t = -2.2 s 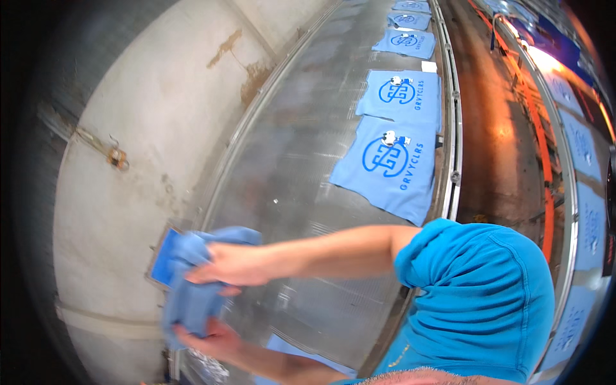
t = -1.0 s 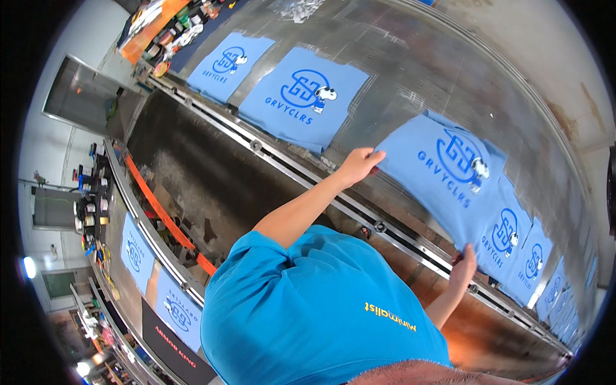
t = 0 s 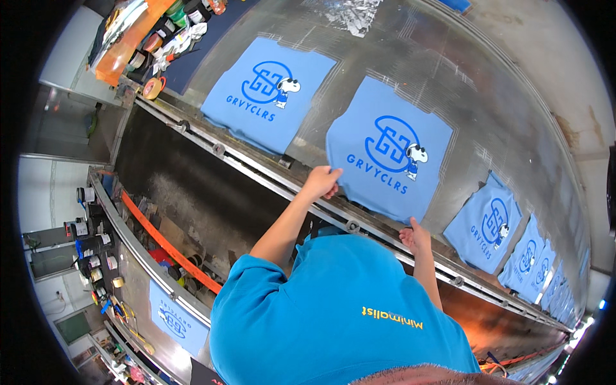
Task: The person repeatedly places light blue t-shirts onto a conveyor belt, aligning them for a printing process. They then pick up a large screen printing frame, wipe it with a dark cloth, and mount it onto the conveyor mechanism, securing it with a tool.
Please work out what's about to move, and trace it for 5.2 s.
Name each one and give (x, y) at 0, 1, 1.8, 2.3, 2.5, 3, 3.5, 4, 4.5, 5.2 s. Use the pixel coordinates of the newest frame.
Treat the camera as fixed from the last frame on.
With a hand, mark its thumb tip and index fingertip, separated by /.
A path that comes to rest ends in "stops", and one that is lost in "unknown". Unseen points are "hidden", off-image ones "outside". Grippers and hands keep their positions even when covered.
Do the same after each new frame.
light blue printed t-shirt: (390, 150) (390, 142) (394, 146) (446, 99) (488, 21) (424, 190) (488, 141) (413, 164) (430, 164) hidden
left hand: (342, 171)/(337, 181) (372, 178)/(364, 192) (369, 163)/(373, 163) (467, 58)/(464, 71) (502, 18)/(503, 33) (360, 169)/(376, 174) (424, 83)/(433, 88) (343, 173)/(342, 175) (249, 207)/(256, 208) (52, 199)/(58, 186)
right hand: (412, 217)/(404, 228) (396, 192)/(392, 192) (410, 187)/(401, 185) (502, 105)/(497, 106) (591, 122)/(586, 101) (498, 262)/(490, 242) (541, 223)/(539, 219) (435, 234)/(445, 231) (417, 221)/(423, 222) (176, 183)/(177, 182)

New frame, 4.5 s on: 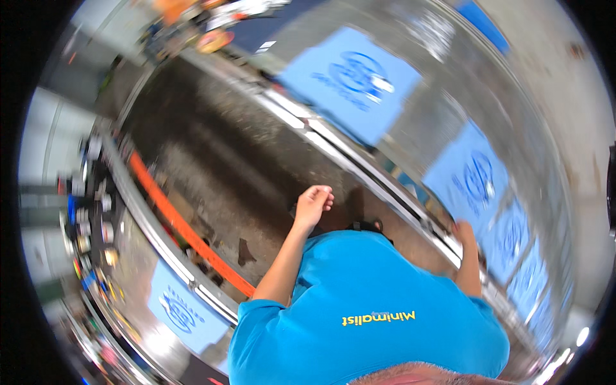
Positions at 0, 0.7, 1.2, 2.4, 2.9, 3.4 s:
left hand: (325, 188)/(330, 191) (62, 113)/(80, 96) (167, 146)/(171, 155) (128, 58)/(130, 60) (141, 47)/(139, 47) (140, 42)/(140, 42)
right hand: (453, 225)/(456, 227) (233, 147)/(233, 147) (142, 92)/(145, 95) (120, 4)/outside outside outside

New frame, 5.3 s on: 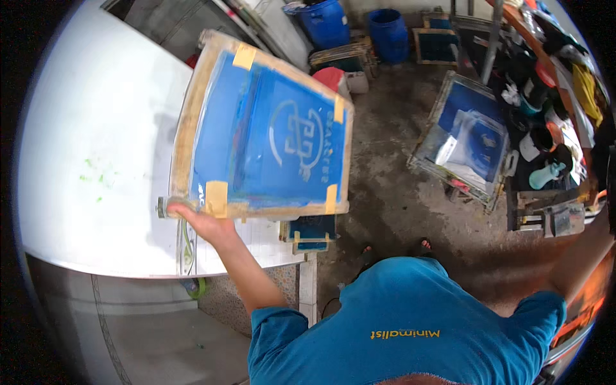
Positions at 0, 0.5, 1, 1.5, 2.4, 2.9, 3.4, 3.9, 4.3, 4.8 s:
blue screen printing frame: (269, 135) (278, 122) (241, 143) (197, 155) (157, 174) (152, 157) (181, 177) (166, 146) (193, 133) (198, 145)
dark navy cloth: hidden (244, 185) (302, 198) (313, 171) (251, 168) (301, 145) (252, 118) (264, 218) (186, 219) (326, 163)
left hand: (166, 211)/(177, 199) (169, 255)/(182, 206) (163, 290)/(157, 243) (154, 345)/(130, 285) (147, 372)/(116, 319) (151, 382)/(114, 333) (155, 366)/(126, 318) (129, 341)/(103, 294) (132, 335)/(110, 290) (130, 312)/(119, 252)
right hand: (595, 109)/(594, 99) (208, 225)/(199, 178) (268, 224)/(271, 191) (280, 184)/(292, 159) (218, 139)/(228, 117) (278, 109)/(292, 95) (218, 81)/(239, 55) (233, 268)/(232, 244) (139, 275)/(107, 227) (285, 182)/(296, 156)

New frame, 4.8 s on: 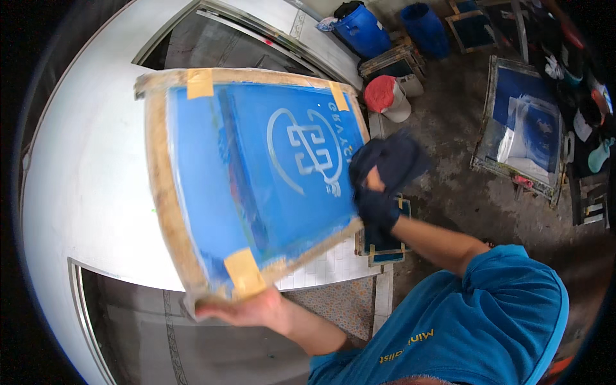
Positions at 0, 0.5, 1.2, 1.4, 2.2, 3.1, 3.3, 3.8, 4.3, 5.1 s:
blue screen printing frame: (262, 173) (240, 118) (280, 192) (269, 198) (237, 176) (235, 184) (225, 189) (226, 197) (233, 179) (237, 173)
dark navy cloth: (385, 178) (365, 173) (411, 100) (397, 120) (316, 203) (320, 183) (340, 176) (315, 182) (309, 196) (364, 199)
left hand: (194, 315)/(190, 270) (265, 149)/(249, 131) (248, 250)/(265, 231) (250, 265)/(266, 245) (248, 272)/(260, 247) (255, 273)/(259, 248) (240, 289)/(249, 261) (250, 290)/(254, 259) (255, 280)/(262, 249) (233, 276)/(243, 250)
right hand: (347, 200)/(356, 174) (344, 209)/(351, 168) (380, 71)/(386, 85) (348, 172)/(335, 137) (281, 254)/(251, 225) (293, 195)/(267, 172) (303, 184)/(309, 143) (273, 196)/(253, 161) (280, 210)/(251, 182) (367, 191)/(340, 178)

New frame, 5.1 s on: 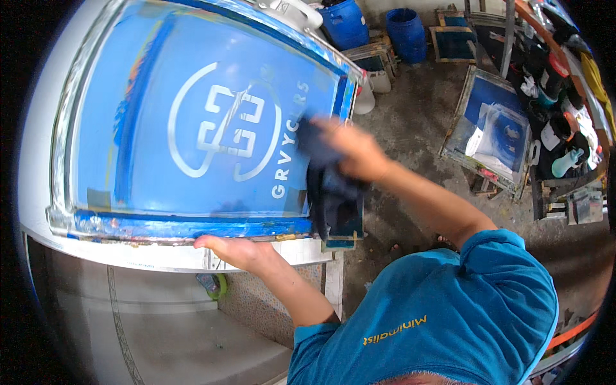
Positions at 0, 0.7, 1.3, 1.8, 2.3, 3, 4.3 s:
blue screen printing frame: (207, 120) (310, 123) (280, 116) (308, 124) (439, 94) hidden hidden
left hand: (190, 245)/(199, 217) (211, 201)/(233, 176) (211, 203)/(229, 179) (266, 153)/(283, 130) (333, 110)/(345, 87) unknown
right hand: (346, 159)/(322, 140) (419, 89)/(408, 87) (405, 100)/(390, 105) unknown

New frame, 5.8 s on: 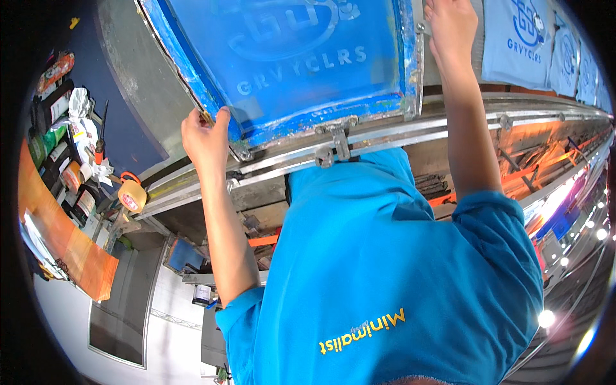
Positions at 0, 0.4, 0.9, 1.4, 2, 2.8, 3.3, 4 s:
blue screen printing frame: (294, 38) (286, 29) (281, 26) (287, 27) (290, 28) (288, 31) (285, 33) (289, 30)
left hand: (224, 111)/(208, 115) (221, 105)/(197, 106) (201, 57)/(175, 66) (201, 59)/(172, 68) (201, 57)/(175, 69) (378, 75)/(350, 22) unknown
right hand: outside outside outside outside outside outside outside outside/(411, 0)

